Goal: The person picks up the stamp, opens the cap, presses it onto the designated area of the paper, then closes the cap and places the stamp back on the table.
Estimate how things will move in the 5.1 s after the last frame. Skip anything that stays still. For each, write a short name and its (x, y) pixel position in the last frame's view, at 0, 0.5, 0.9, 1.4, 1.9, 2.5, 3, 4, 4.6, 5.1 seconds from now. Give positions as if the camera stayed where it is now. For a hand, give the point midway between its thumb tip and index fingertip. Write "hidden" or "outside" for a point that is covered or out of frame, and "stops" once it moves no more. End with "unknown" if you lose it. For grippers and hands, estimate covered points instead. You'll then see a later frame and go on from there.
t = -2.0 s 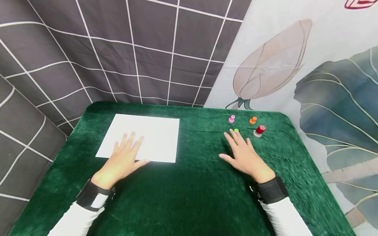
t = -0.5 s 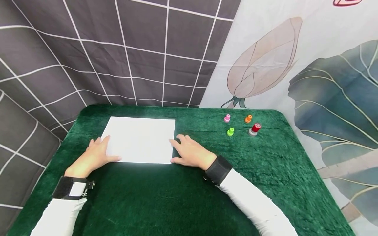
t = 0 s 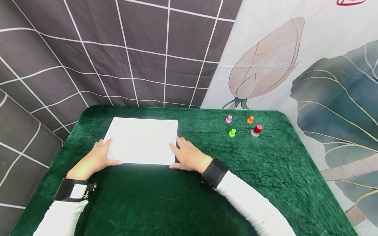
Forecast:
white sheet of paper: (143, 140) (148, 139) (152, 139) (159, 140) (166, 141) (176, 140) (184, 139) (191, 137) stops
left hand: (118, 152) (122, 153) (125, 154) (131, 155) (138, 154) (150, 154) (158, 154) (166, 152) (168, 144) (173, 136)
right hand: (172, 155) (177, 155) (183, 155) (190, 155) (198, 155) (209, 155) (218, 155) (225, 152) (230, 134) (233, 133)

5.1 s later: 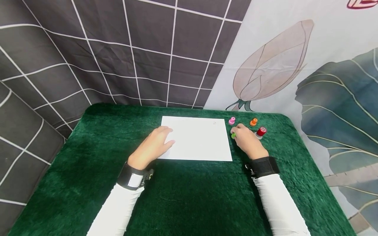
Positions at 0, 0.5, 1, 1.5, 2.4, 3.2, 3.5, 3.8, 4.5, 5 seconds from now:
green stamp: (234, 135) (231, 133) (214, 129) (204, 130) (198, 132) (200, 130) (194, 130) (183, 128) (170, 126) (166, 125)
green stamp cap: (233, 137) (228, 134) (209, 130) (198, 130) (192, 131) (166, 119) (163, 118) (160, 117) stops
left hand: (175, 137) (183, 133) (194, 128) (200, 129) (195, 130) (168, 118) (165, 117) (163, 116) stops
right hand: (236, 135) (233, 133) (215, 130) (206, 131) (200, 133) (201, 131) (194, 131) (183, 129) (172, 125) (168, 124)

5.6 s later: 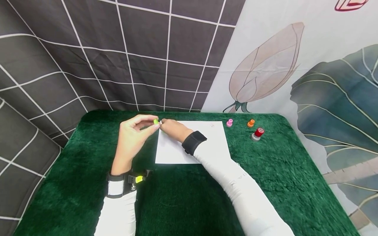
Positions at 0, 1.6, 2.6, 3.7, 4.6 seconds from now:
green stamp: hidden hidden (184, 123) (195, 136) (195, 135)
green stamp cap: (156, 121) (157, 123) (164, 124) (186, 134) (188, 135)
left hand: (159, 121) (160, 122) (167, 123) (189, 134) (191, 135)
right hand: (165, 129) (166, 130) (184, 124) (196, 137) (196, 137)

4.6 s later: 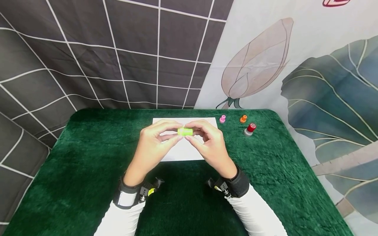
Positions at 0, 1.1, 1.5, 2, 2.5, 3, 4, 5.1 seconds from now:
green stamp: (187, 132) (181, 130) (155, 119) (129, 116) (120, 116) (115, 120) stops
green stamp cap: (180, 132) (178, 131) (153, 120) (131, 118) (123, 118) (117, 123) hidden (114, 124)
left hand: (184, 132) (183, 129) (158, 118) (132, 116) (123, 117) (117, 119) (116, 115) (154, 127)
right hand: (189, 133) (188, 132) (194, 128) (213, 118) (221, 118) stops

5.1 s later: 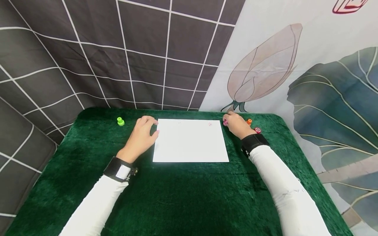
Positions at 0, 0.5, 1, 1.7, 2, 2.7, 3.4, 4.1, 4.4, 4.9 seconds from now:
pink stamp: (226, 123) (221, 120) (211, 123) (204, 131) (202, 132) (207, 132) (201, 134) (189, 130) (184, 128) (181, 127)
pink stamp cap: (225, 125) (218, 122) (207, 123) (198, 130) (196, 131) (185, 128) (173, 122) (163, 120) stops
left hand: (159, 127) (166, 125) (180, 125) (198, 132) (198, 133) (187, 128) (174, 123) (164, 119) stops
right hand: (227, 122) (222, 122) (212, 125) (203, 133) (201, 134) (205, 133) (199, 136) (188, 131) (185, 129) (182, 126)

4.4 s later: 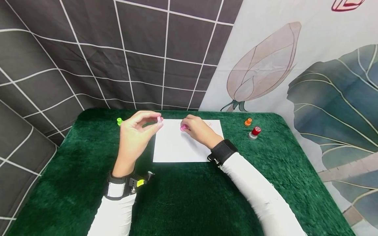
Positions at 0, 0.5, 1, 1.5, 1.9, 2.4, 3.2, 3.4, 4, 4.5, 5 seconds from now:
pink stamp: (184, 128) (180, 127) (179, 127) (178, 128) (179, 128) (179, 128) (180, 127) (184, 122) (194, 125) (196, 130) (196, 133)
pink stamp cap: (160, 119) (159, 119) (159, 119) (160, 120) (160, 120) (159, 120) (160, 120) (161, 120) (174, 125) (184, 130) (188, 133)
left hand: (162, 118) (161, 119) (161, 119) (162, 120) (162, 120) (162, 120) (163, 120) (165, 120) (177, 126) (187, 131) (191, 135)
right hand: (184, 129) (182, 126) (181, 127) (180, 127) (181, 127) (181, 128) (181, 125) (183, 122) (194, 126) (198, 131) (198, 135)

